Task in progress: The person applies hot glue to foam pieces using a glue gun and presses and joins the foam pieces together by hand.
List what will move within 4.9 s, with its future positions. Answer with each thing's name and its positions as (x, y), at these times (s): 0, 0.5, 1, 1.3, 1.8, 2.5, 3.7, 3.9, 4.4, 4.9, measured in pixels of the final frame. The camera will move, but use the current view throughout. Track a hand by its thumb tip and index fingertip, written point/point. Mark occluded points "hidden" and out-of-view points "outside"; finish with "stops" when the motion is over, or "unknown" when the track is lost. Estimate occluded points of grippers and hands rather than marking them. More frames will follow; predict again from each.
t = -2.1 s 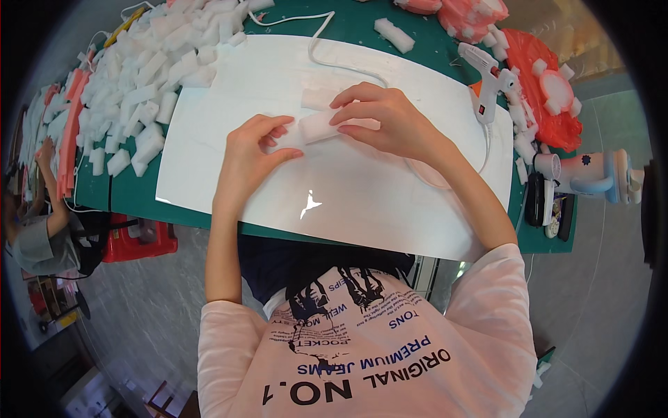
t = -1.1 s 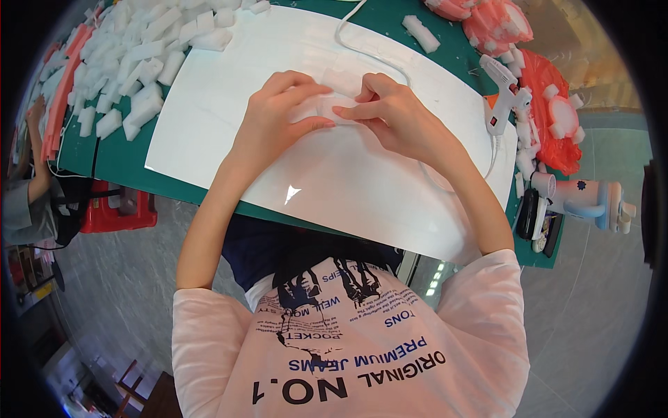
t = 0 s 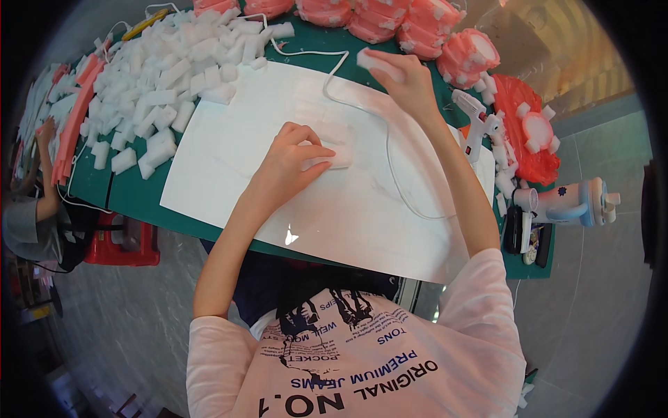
thick white foam block: (332, 157) (306, 156) (318, 150) (320, 146) (321, 147) (333, 143) (331, 139) (331, 139) (325, 146) (325, 138)
long white foam piece: (380, 65) (337, 152) (340, 146) (338, 149) hidden hidden hidden hidden hidden hidden
left hand: (323, 165)/(332, 155) (327, 168)/(325, 137) (328, 161)/(333, 144) (328, 160)/(335, 145) (328, 168)/(329, 155) (325, 167)/(326, 153) (321, 173)/(327, 154) (324, 163)/(329, 145) (324, 164)/(329, 148) (322, 170)/(330, 152)
right hand: (378, 77)/(369, 59) (343, 167)/(336, 155) (342, 165)/(340, 159) (343, 166)/(344, 159) (350, 167)/(342, 163) (345, 163)/(347, 163) (346, 165)/(349, 167) (341, 161)/(348, 160) (341, 161)/(337, 150) (354, 167)/(344, 164)

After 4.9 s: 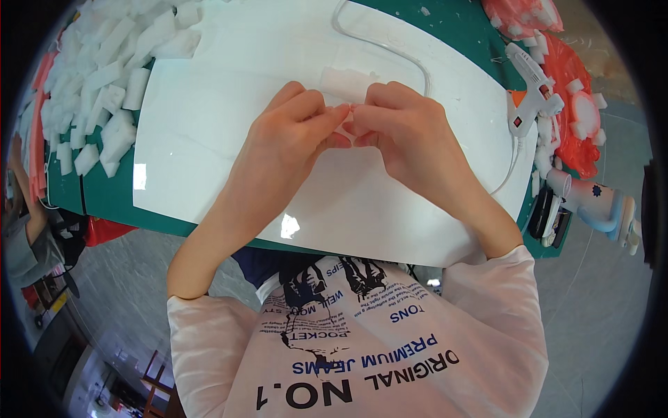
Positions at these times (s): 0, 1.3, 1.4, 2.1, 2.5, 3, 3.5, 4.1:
thick white foam block: (344, 127) (329, 147) (324, 146) (340, 157) stops
long white foam piece: hidden hidden hidden (340, 134) (337, 136) (352, 106) (392, 100) (346, 114)
left hand: (334, 139)/(346, 115) (298, 106)/(300, 74) (300, 105)/(301, 75) (338, 131)/(334, 108) (334, 129)/(330, 108) (318, 123)/(310, 64) (329, 142)/(319, 79) (322, 149)/(316, 77)
right hand: (379, 135)/(366, 134) (374, 140)/(334, 117) (369, 143)/(334, 115) (371, 120)/(352, 105) (372, 118)/(358, 114) (376, 91)/(366, 79) (401, 101)/(394, 73) (365, 111)/(348, 96)

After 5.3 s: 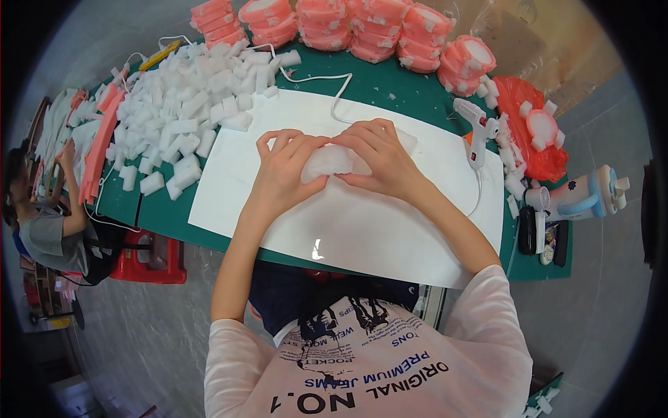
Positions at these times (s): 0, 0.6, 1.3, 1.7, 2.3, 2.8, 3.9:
thick white foam block: (334, 161) (336, 195) (335, 207) (329, 200) (333, 173) (329, 172) (318, 184)
left hand: (321, 177)/(326, 143) (340, 212)/(323, 178) (331, 222)/(318, 194) (322, 216)/(323, 186) (330, 194)/(321, 164) (342, 187)/(332, 170) (345, 196)/(333, 171)
right hand: (343, 175)/(336, 143) (352, 206)/(349, 175) (350, 215)/(343, 187) (347, 209)/(335, 182) (345, 195)/(339, 179) (343, 193)/(343, 175) (348, 204)/(341, 175)

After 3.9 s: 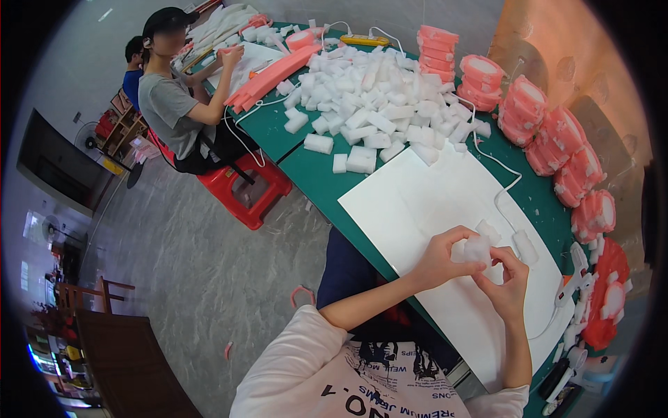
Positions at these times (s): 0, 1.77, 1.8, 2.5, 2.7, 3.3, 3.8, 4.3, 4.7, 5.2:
thick white foam block: (476, 250) (223, 203) (224, 203) (466, 289) (467, 283) (469, 293) (462, 282) (464, 287) (470, 287) (471, 289)
left hand: (477, 269)/(479, 245) (232, 201)/(211, 203) (233, 200)/(212, 203) (464, 305)/(456, 283) (465, 304)/(458, 282) (466, 309)/(463, 287) (466, 300)/(469, 272) (465, 307)/(468, 277) (470, 304)/(475, 280) (473, 308)/(481, 274)
right hand: (473, 276)/(483, 252) (494, 282)/(496, 259) (494, 282)/(496, 259) (455, 311)/(471, 269) (458, 308)/(472, 276) (462, 312)/(475, 285) (453, 307)/(469, 274) (455, 308)/(468, 281) (461, 310)/(474, 287) (459, 300)/(477, 273)

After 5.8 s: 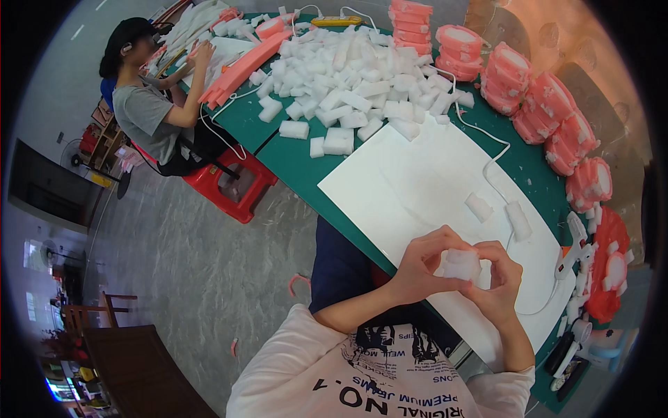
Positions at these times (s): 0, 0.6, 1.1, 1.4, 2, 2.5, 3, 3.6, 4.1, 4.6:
thick white foam block: (460, 264) (451, 268) (451, 262) (448, 277) (456, 250) (459, 237) (458, 234) (230, 121) (273, 112) (274, 112)
left hand: (464, 290)/(471, 252) (455, 290)/(456, 256) (451, 293)/(442, 241) (443, 301)/(440, 253) (449, 248)/(448, 226) (445, 229)/(449, 215) (452, 243)/(453, 210) (242, 125)/(221, 116) (258, 125)/(270, 96) (432, 195)/(453, 186)
right hand: (455, 284)/(470, 256) (450, 285)/(464, 262) (447, 283)/(469, 247) (446, 288)/(469, 262) (463, 259)/(465, 234) (468, 242)/(464, 226) (462, 244)/(464, 220) (495, 261)/(492, 248) outside outside

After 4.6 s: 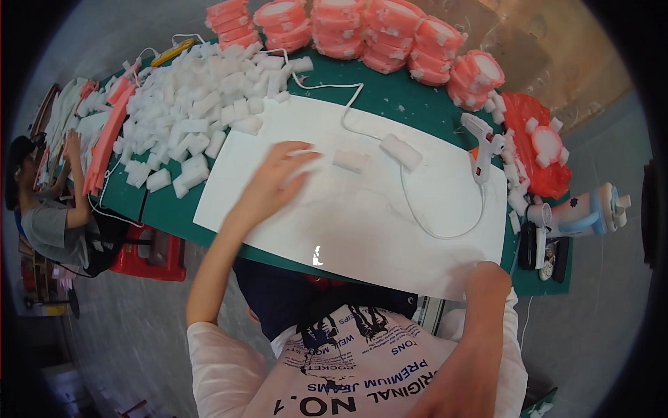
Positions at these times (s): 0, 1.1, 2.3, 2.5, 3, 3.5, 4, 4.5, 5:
long white foam piece: (401, 152) (396, 143) (364, 79) stops
small white foam piece: (350, 161) (337, 146) (253, 120) (247, 122) (237, 70) (232, 35) (236, 32) (240, 29) (213, 48)
left hand: (296, 175)/(311, 156) (333, 151)/(332, 142) (262, 119)/(252, 108) (253, 113)/(242, 101) (244, 61)/(251, 54) (226, 35)/(231, 23) (246, 49)/(250, 39) (238, 27)/(242, 23) (205, 40)/(211, 29)
right hand: outside (402, 156)/(388, 132) (258, 112)/(257, 112) (261, 116)/(257, 121) (255, 130)/(255, 136) (251, 131)/(253, 137) (252, 127)/(255, 133) (253, 124)/(256, 131) (255, 122)/(256, 128)

